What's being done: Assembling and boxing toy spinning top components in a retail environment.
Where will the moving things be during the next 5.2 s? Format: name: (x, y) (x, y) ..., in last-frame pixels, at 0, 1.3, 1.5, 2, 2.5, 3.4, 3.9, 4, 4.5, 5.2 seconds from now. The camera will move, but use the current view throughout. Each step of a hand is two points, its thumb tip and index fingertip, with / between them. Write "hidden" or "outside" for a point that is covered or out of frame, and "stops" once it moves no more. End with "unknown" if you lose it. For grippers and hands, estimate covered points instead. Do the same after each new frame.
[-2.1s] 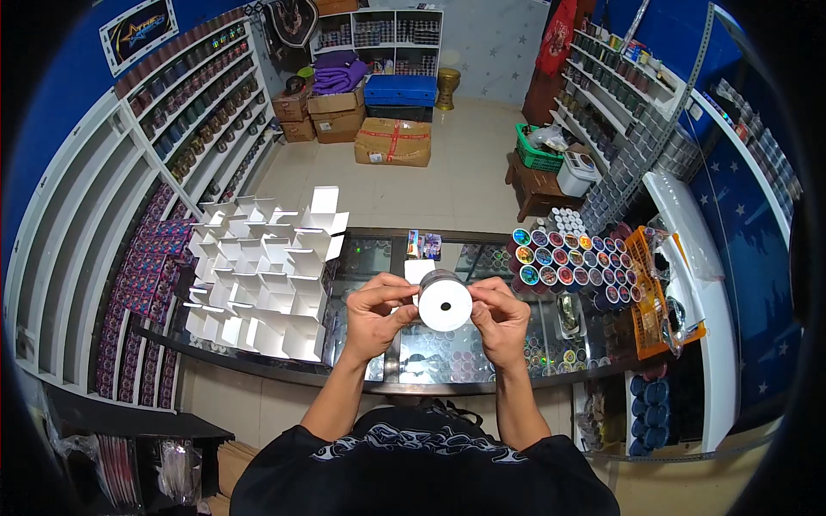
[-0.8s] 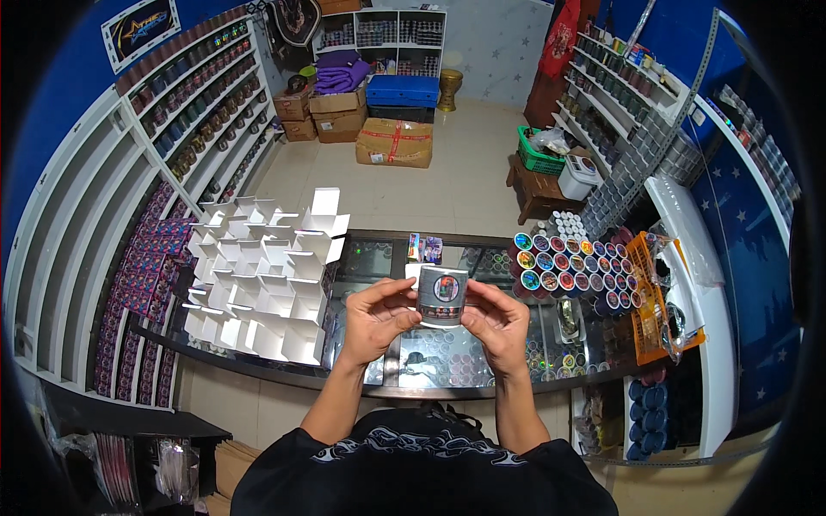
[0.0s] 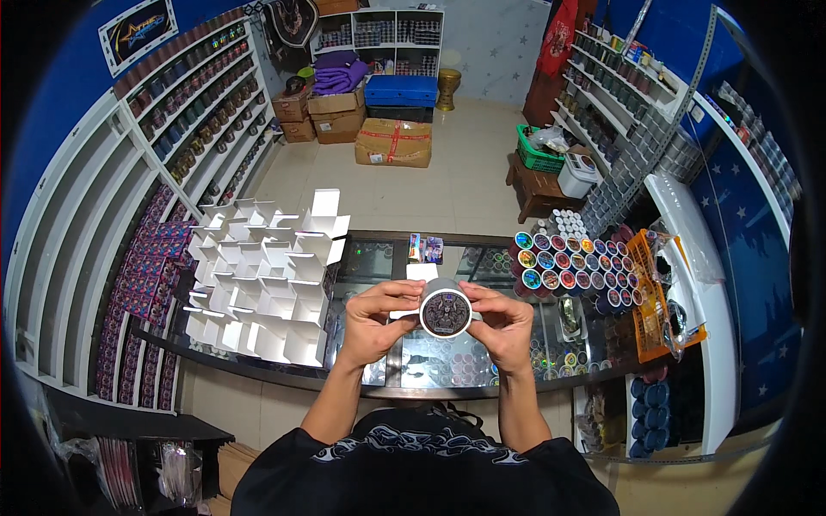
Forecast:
dark thread spool with white ends: (445, 308) (427, 305) (426, 306) (424, 311) (421, 317) stops
small open box with white flaps: (419, 281) (417, 298) (416, 311) stops
left hand: (420, 322)/(419, 305) (398, 306)/(414, 283) (405, 308)/(411, 288) (405, 324)/(404, 312) (416, 339)/(406, 315) stops
right hand: (461, 326)/(468, 307) (426, 322)/(431, 291) (423, 324)/(429, 294) (423, 332)/(430, 301) (428, 323)/(427, 305) (435, 313)/(429, 311) (435, 315)/(430, 312) (437, 316)/(431, 312) (436, 314)/(426, 311) (438, 319)/(413, 311)

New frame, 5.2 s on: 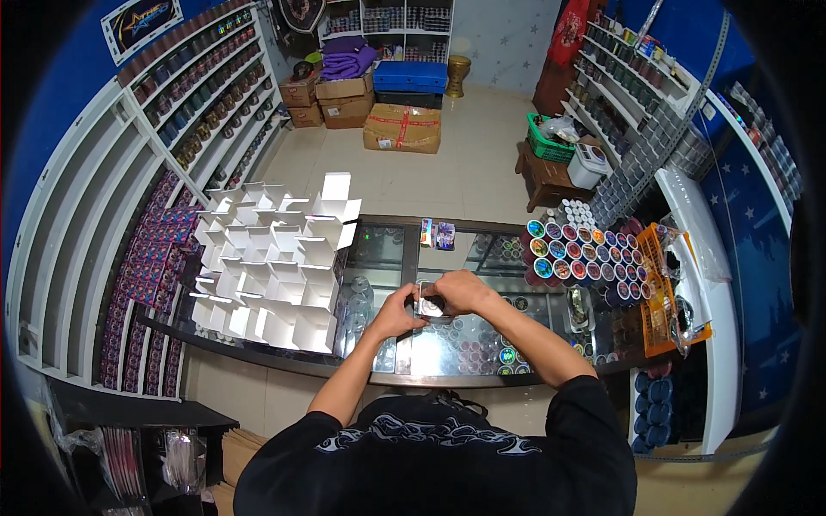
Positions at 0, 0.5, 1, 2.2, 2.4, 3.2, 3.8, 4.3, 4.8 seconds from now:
left hand: (428, 324)/(416, 302) (428, 325)/(415, 302) (428, 325)/(417, 303) (402, 320)/(389, 302) (400, 319)/(390, 305) (470, 313)/(465, 308) (486, 312)/(483, 309) (472, 309)/(468, 307) (463, 308)/(459, 305)
right hand: (449, 306)/(424, 298) (449, 304)/(441, 298) (447, 303)/(448, 298) (493, 306)/(487, 297) (512, 307)/(509, 300) (689, 320)/(691, 310) (687, 324)/(688, 319) (673, 336)/(675, 327) (680, 333)/(681, 325)

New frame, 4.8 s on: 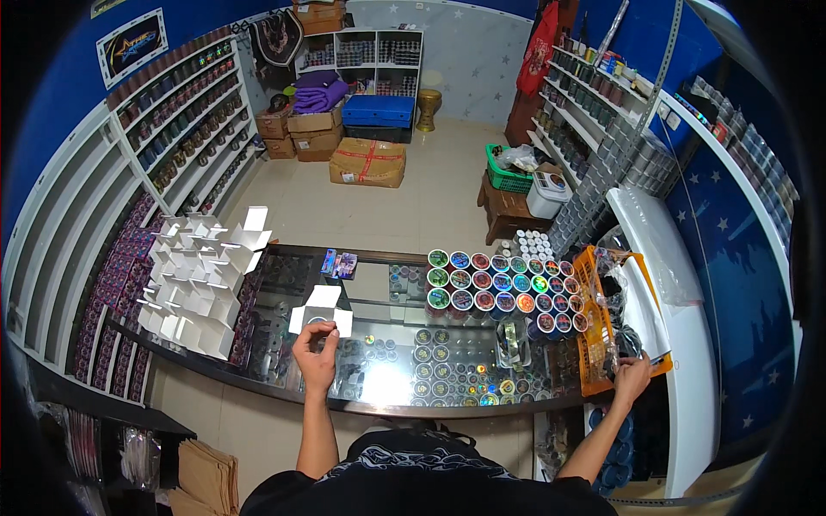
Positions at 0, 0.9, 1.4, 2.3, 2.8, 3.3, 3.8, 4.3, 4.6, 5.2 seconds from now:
short black fabric sleeve: hidden hidden hidden (499, 329) (443, 336) (462, 326) (475, 323) (480, 318) (475, 317) (456, 309)
left hand: (335, 332)/(330, 329) (333, 332)/(328, 328) (328, 332)/(324, 328) (424, 340)/(425, 328) (436, 337)/(437, 335) (457, 328)/(454, 325) (471, 326)/(467, 324) (473, 321)/(472, 317) (470, 320)/(469, 318) (452, 312)/(449, 310)
right hand: (628, 368)/(629, 359) (619, 353)/(625, 359) (624, 357)/(628, 361) (491, 334)/(498, 323) (451, 335)/(451, 328) (467, 331)/(466, 330) (483, 327)/(480, 327) (488, 320)/(485, 321) (513, 308)/(510, 309) (606, 278)/(613, 279)

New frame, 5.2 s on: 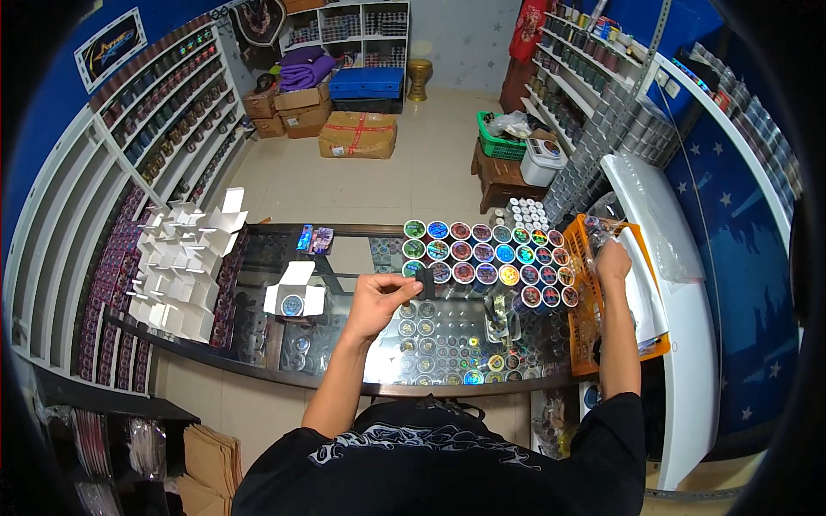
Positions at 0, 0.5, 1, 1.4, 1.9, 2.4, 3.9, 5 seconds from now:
short black fabric sleeve: (425, 284) (415, 288) (405, 290) (393, 291) (377, 295) (358, 304) (325, 303) (294, 301)
long black fabric sleeve: hidden hidden hidden hidden (612, 256) (539, 276) (416, 308) (315, 323)
left hand: (420, 287)/(418, 284) (408, 292)/(408, 289) (399, 295)/(399, 292) (388, 296)/(387, 293) (372, 299)/(372, 296) (351, 310)/(352, 306) (320, 307)/(318, 299) (304, 331)/(303, 298)
right hand: (599, 249)/(607, 250) (606, 250)/(610, 254) (608, 256)/(611, 256) (620, 254)/(619, 253) (632, 253)/(629, 246) (552, 282)/(562, 271) (413, 322)/(423, 304) (314, 326)/(320, 325)

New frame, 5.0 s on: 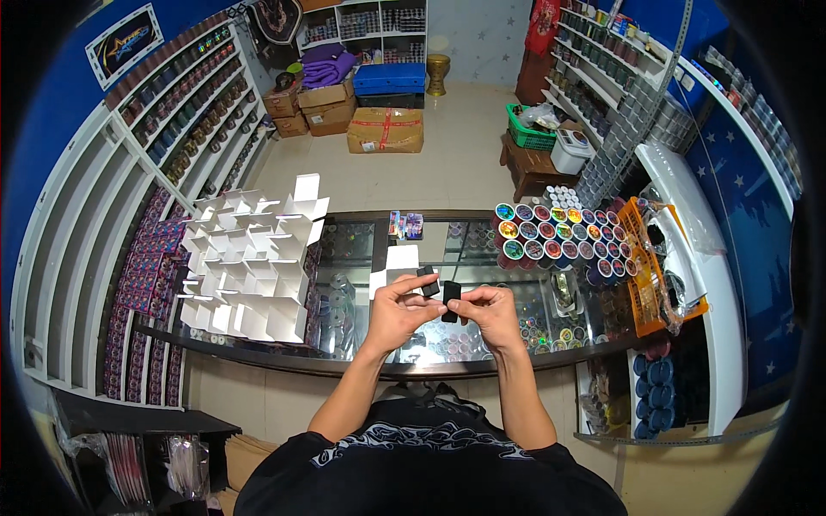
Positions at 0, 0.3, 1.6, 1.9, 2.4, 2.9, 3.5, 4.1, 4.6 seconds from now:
short black fabric sleeve: (427, 281) (439, 286) (366, 276) (363, 275) (378, 266) (393, 267) (392, 272) (403, 279) (409, 282)
long black fabric sleeve: (450, 301) (458, 306) (384, 300) (383, 299) (397, 300) (411, 302) (434, 291) (414, 279) (418, 280)
left hand: (442, 310)/(436, 277) (454, 315)/(445, 281) (381, 303)/(375, 265) (375, 309)/(370, 267) (394, 302)/(384, 259) (408, 303)/(401, 261) (389, 279)/(389, 269) (398, 288)/(396, 277) (404, 289)/(403, 279)
right hand: (452, 303)/(455, 302) (467, 310)/(467, 307) (388, 307)/(391, 303) (388, 305)/(390, 296) (405, 313)/(405, 293) (415, 299)/(416, 296) (435, 292)/(436, 287) (418, 281)/(419, 270) (423, 280)/(420, 270)

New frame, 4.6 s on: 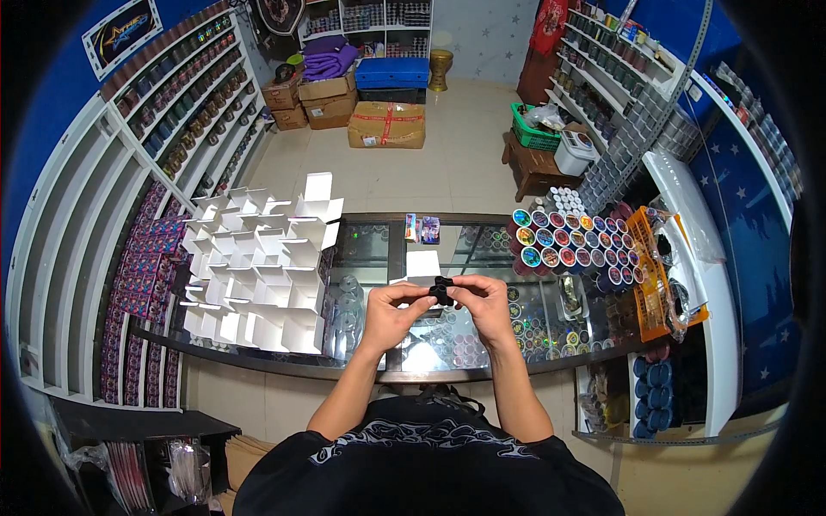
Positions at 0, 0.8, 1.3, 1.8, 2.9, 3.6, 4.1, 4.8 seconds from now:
long black fabric sleeve: (445, 290) (443, 293) (437, 298) (438, 304) (438, 309) (439, 310) (436, 298) (432, 302)
left hand: (432, 300)/(431, 290) (434, 300)/(430, 292) (430, 300)/(427, 288) (433, 302)/(433, 290) (430, 299)/(429, 293) (431, 296)/(432, 292) (427, 289)/(427, 286) (416, 293)/(424, 291)
right hand: (451, 290)/(448, 281) (450, 292)/(444, 285) (442, 299)/(440, 287) (443, 294)/(444, 287) (442, 303)/(443, 289) (443, 301)/(445, 290) (435, 307)/(437, 293) (442, 310)/(438, 300)

